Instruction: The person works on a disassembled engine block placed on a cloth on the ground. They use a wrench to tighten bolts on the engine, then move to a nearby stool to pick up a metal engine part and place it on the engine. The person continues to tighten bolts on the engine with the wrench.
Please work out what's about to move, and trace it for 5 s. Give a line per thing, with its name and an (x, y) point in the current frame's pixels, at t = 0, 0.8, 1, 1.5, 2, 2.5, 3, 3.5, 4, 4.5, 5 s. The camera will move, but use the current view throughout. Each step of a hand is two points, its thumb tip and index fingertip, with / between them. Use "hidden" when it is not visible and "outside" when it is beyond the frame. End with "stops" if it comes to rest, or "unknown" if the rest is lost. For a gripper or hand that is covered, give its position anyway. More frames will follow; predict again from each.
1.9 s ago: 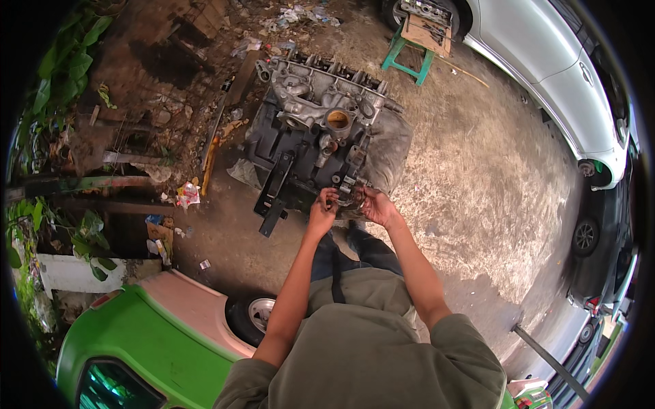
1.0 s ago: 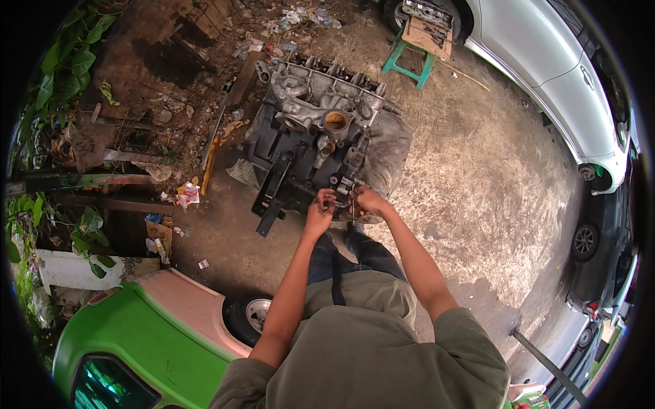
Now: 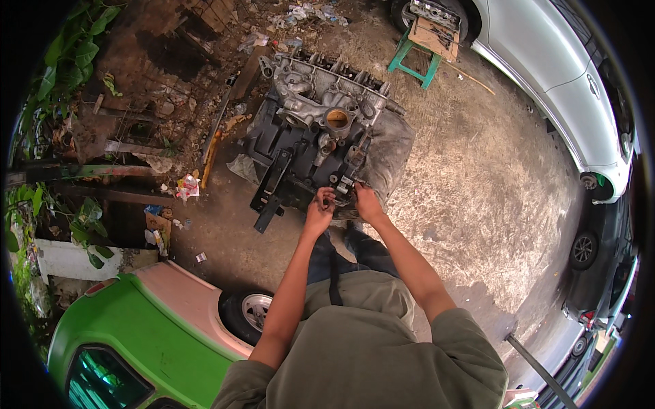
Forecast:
right hand: (360, 198)/(356, 185) (360, 189)/(353, 191) (358, 190)/(356, 189) (354, 198)/(354, 188) (354, 192)/(348, 195) (367, 192)/(367, 182) (350, 215)/(357, 195) (351, 199)/(356, 183) (371, 173)/(370, 179) (370, 199)/(369, 191) (361, 213)/(363, 199)

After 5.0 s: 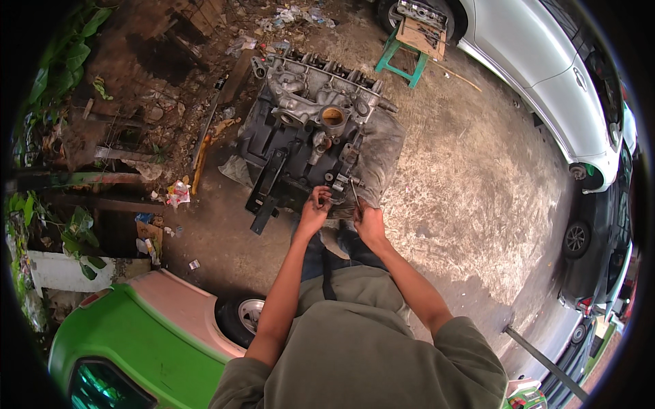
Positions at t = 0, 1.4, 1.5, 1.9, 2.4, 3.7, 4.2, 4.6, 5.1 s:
small silver wrench: (356, 198) (362, 177) (362, 177) (365, 189) (351, 199) (361, 170) (368, 175) (363, 194) (352, 197)
right hand: (356, 211)/(357, 197) (363, 164)/(366, 172) (365, 161)/(369, 169) (364, 189)/(365, 189) (350, 208)/(354, 205) (363, 174)/(364, 163) (366, 169)/(367, 174) (368, 193)/(368, 194) (353, 199)/(357, 199)

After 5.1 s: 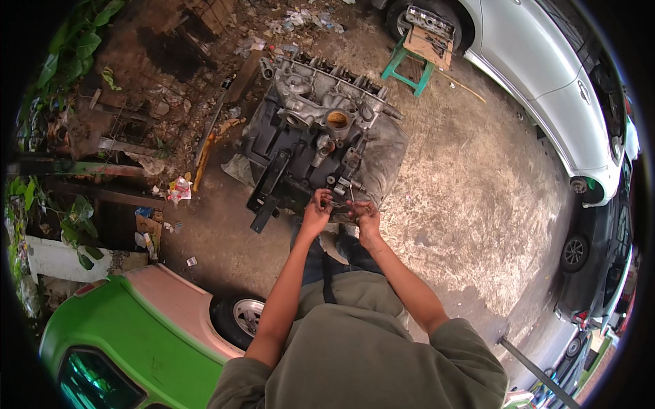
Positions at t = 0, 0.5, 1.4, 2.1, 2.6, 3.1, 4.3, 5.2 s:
small silver wrench: (353, 201) (345, 200) (364, 172) (367, 194) (348, 202) (344, 203) (374, 186) (344, 203)
right hand: (354, 204)/(357, 204) (342, 206)/(349, 203) (365, 171)/(361, 175) (371, 194)/(370, 192) (349, 208)/(352, 204) (343, 206)/(347, 204) (377, 186)/(375, 183) (341, 210)/(348, 203)

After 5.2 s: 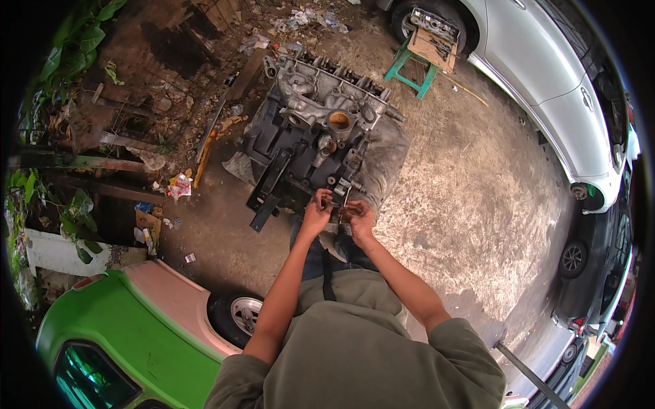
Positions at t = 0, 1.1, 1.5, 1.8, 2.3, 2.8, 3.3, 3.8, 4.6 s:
small silver wrench: (344, 203) (362, 181) (363, 177) (362, 174) (369, 187) (356, 203) (350, 205) (346, 205) (354, 201)
right hand: (341, 211)/(348, 204) (358, 180)/(357, 177) (374, 152)/(368, 164) (360, 161)/(359, 167) (377, 187)/(376, 184) (356, 206)/(355, 197) (352, 201)/(351, 199) (348, 200)/(348, 199) (356, 197)/(355, 193)

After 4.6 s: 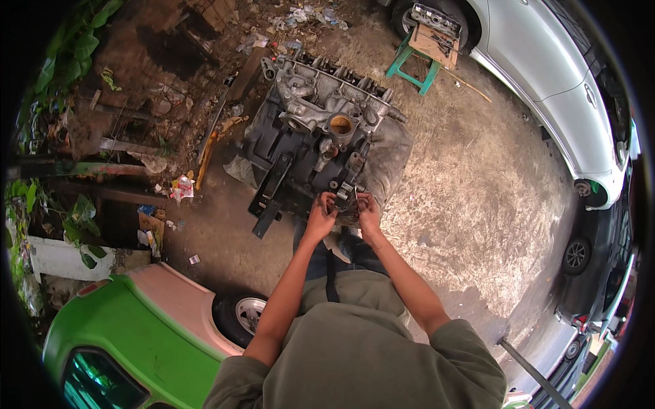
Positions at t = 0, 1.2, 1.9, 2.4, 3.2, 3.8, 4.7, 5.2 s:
right hand: (359, 199)/(357, 195) (351, 202)/(350, 199) (360, 202)/(356, 197) (350, 208)/(355, 196) (361, 188)/(356, 189) (353, 204)/(356, 195) (353, 203)/(353, 197) (363, 187)/(360, 187)

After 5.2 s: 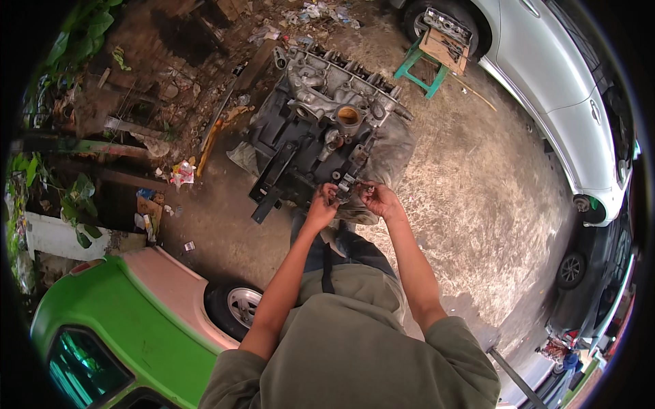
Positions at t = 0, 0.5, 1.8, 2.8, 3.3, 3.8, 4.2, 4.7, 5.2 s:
small silver wrench: (365, 187) (354, 198) (364, 192) (353, 197) (347, 200) (363, 171) (371, 184) (368, 198) (366, 197)
right hand: (365, 181)/(362, 181) (353, 195)/(356, 191) (365, 187)/(363, 186) (351, 197)/(356, 190) (342, 209)/(353, 188) (366, 163)/(367, 166) (376, 173)/(370, 176) (364, 195)/(364, 187) (361, 195)/(362, 189)

